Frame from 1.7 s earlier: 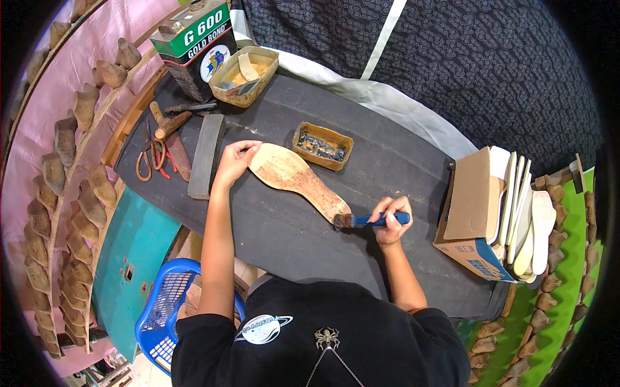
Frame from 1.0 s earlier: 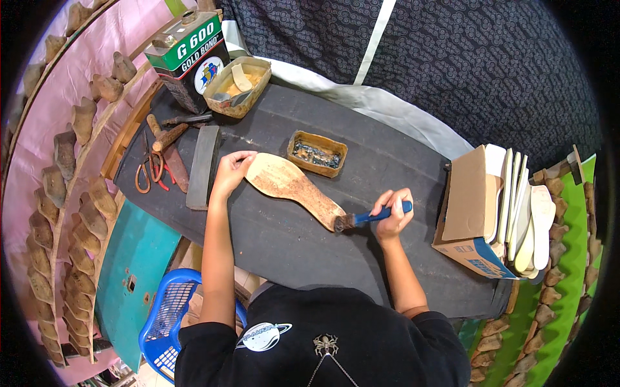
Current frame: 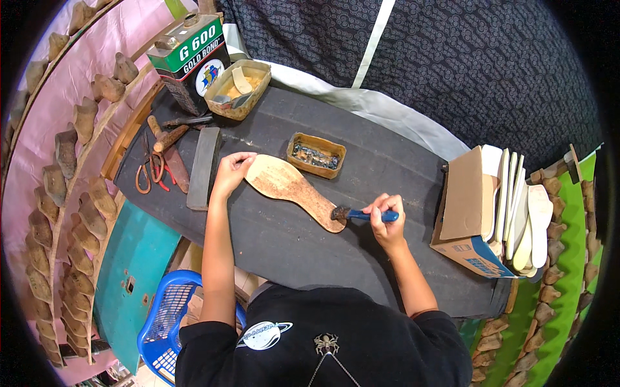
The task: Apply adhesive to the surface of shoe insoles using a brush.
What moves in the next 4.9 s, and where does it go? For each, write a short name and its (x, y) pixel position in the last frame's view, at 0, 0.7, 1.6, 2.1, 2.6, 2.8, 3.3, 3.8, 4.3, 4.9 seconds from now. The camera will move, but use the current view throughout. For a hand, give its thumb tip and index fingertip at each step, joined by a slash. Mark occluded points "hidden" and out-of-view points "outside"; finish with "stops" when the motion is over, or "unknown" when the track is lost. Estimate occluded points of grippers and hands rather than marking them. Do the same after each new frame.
blue-handled glue brush: (364, 215) (368, 210) (354, 208) (367, 221) (360, 233) (352, 236) (337, 147) (336, 150) (336, 164) (336, 164)
tan shoe insole: (295, 190) (294, 189) (295, 188) (297, 188) (296, 188) (299, 185) (295, 185) (285, 193) (293, 222) (280, 311)
left hand: (253, 158)/(256, 156) (253, 158)/(256, 156) (253, 157)/(255, 154) (253, 158)/(256, 155) (253, 157)/(256, 154) (254, 155)/(257, 152) (250, 154)/(253, 150) (241, 150)/(244, 142) (256, 169)/(256, 154) (221, 291)/(229, 278)
right hand: (370, 206)/(381, 209) (378, 195)/(387, 202) (360, 200)/(371, 206) (376, 212)/(383, 221) (366, 226)/(374, 236) (368, 224)/(374, 230) (340, 141)/(345, 138) (355, 137)/(356, 133) (325, 154)/(319, 158) (278, 288)/(276, 282)

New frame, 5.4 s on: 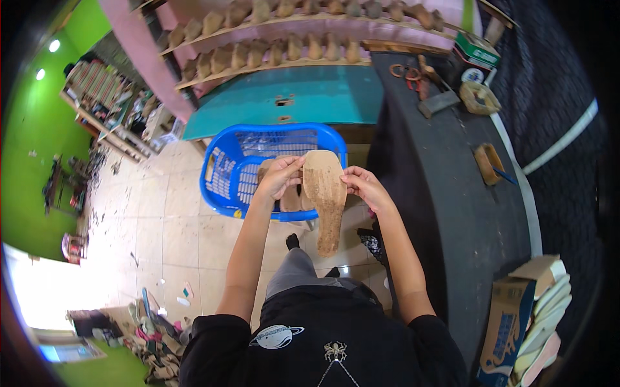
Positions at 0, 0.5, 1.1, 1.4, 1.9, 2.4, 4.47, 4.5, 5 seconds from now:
tan shoe insole: (326, 196) (262, 181) (263, 178) (269, 187) (276, 191) (271, 174) stops
left hand: (303, 158)/(310, 160) (240, 151)/(247, 152) (253, 155)/(256, 159) (263, 166)/(264, 171) (269, 169)/(265, 168) (267, 183)/(269, 172) (526, 296)/(532, 294) (529, 294)/(534, 292) (565, 272)/(566, 269)
right hand: (345, 175)/(344, 176) (286, 157)/(283, 159) (296, 171)/(293, 171) (298, 174)/(297, 170) (295, 179)/(296, 173) (289, 193)/(294, 183) (531, 305)/(538, 307) stops

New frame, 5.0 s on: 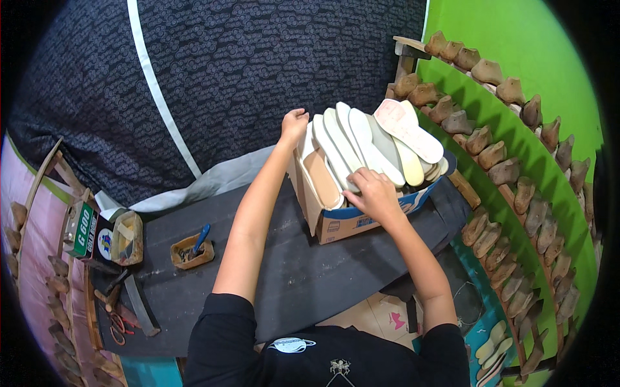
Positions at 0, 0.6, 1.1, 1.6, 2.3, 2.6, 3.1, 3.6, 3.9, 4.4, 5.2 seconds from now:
blue-handled glue brush: (201, 240) (201, 240) (201, 240) (201, 240) (201, 240) (201, 240) (198, 241) (179, 246) (190, 254) (168, 246) (203, 239)
tan shoe insole: (328, 155) (335, 151) (349, 147) (331, 142) (197, 270) (212, 293) (217, 287) (219, 284) (217, 282) (219, 283) (223, 290)
left hand: (306, 114)/(301, 110) (316, 106)/(317, 108) (322, 93)/(322, 95) (279, 95)/(284, 90) (139, 287)/(143, 268) (169, 305)/(171, 293) (176, 293)/(175, 287) (177, 288)/(177, 284) (176, 286)/(176, 281) (178, 288)/(179, 283) (185, 297)/(188, 293)
right hand: (348, 193)/(353, 182) (353, 189)/(357, 180) (376, 182)/(379, 176) (391, 178)/(387, 167) (258, 251)/(252, 249) (248, 262)/(248, 260) (203, 233)/(204, 227) (185, 244)/(183, 241) (201, 253)/(197, 249) (171, 240)/(173, 239) (219, 206)/(218, 218)

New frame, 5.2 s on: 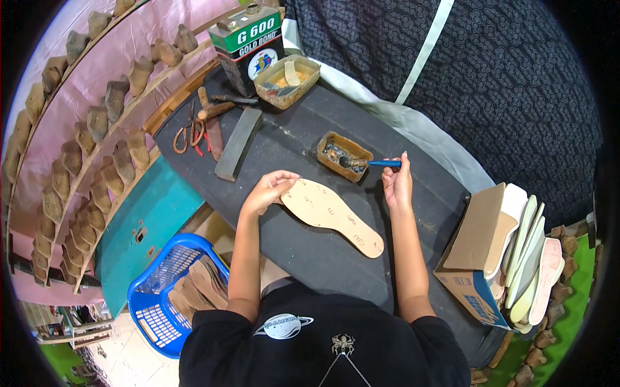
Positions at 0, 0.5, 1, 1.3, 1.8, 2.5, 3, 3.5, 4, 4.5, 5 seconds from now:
blue-handled glue brush: (374, 164) (313, 236) (303, 258) (289, 248) (309, 252) (300, 235) (331, 234) (339, 246) (307, 233) (319, 228) (333, 237)
tan shoe insole: (332, 214) (320, 229) stops
left hand: (293, 181)/(298, 179) (284, 210)/(286, 205) stops
right hand: (408, 153)/(396, 160) (350, 211)/(350, 208) (321, 243)/(327, 240) (313, 233)/(319, 231) (329, 234)/(336, 236) (316, 225)/(329, 221) (339, 217)/(351, 215) (347, 231)/(360, 230) (316, 220)/(328, 216) (324, 205)/(336, 204) (339, 217)/(349, 217)

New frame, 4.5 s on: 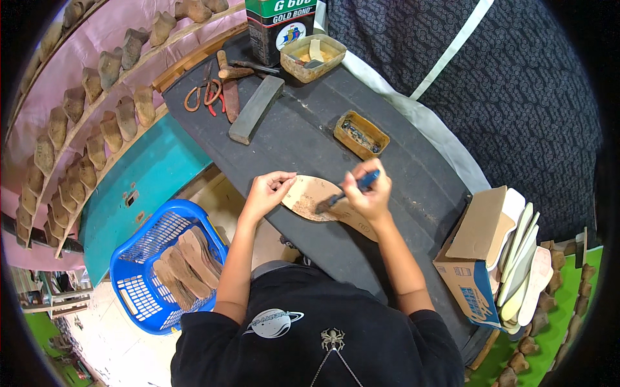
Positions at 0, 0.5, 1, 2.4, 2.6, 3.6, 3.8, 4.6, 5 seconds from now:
blue-handled glue brush: (347, 193) (359, 205) (335, 194) (348, 195) (367, 205) (330, 174) (356, 189) (367, 197) (338, 170)
right hand: (344, 177)/(356, 177) (355, 192)/(366, 192) (336, 183)/(348, 181) (350, 184)/(363, 184) (366, 192)/(379, 192) (333, 163)/(344, 163) (356, 177)/(366, 178) (369, 183)/(379, 185) (342, 159)/(352, 159)

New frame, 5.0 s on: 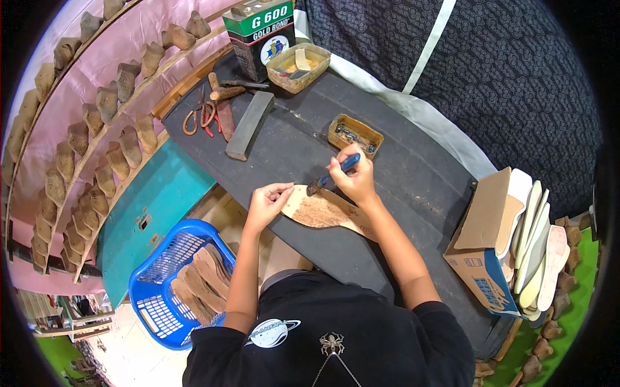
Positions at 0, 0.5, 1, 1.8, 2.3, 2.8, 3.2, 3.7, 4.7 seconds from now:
blue-handled glue brush: (332, 174) (386, 164) (361, 119) (348, 120) (356, 125) (389, 154) (357, 149) (373, 176) (344, 160)
tan shoe insole: (332, 211) (336, 209) (340, 177) (341, 178) (341, 177) (337, 183) (339, 189) stops
left hand: (291, 191)/(293, 187) (292, 185)/(294, 180) (303, 149)/(305, 146) (303, 152)/(305, 149) (303, 150)/(306, 147) (304, 149)/(307, 147) (306, 149)/(309, 147) (306, 151)/(309, 149) (308, 156)/(309, 153)
right hand: (335, 164)/(345, 162) (388, 147)/(396, 148) (361, 113)/(364, 112) (343, 119)/(346, 117) (352, 122)/(355, 120) (402, 137)/(406, 141) (361, 133)/(367, 137) (373, 157)/(383, 161) (347, 149)/(358, 154)

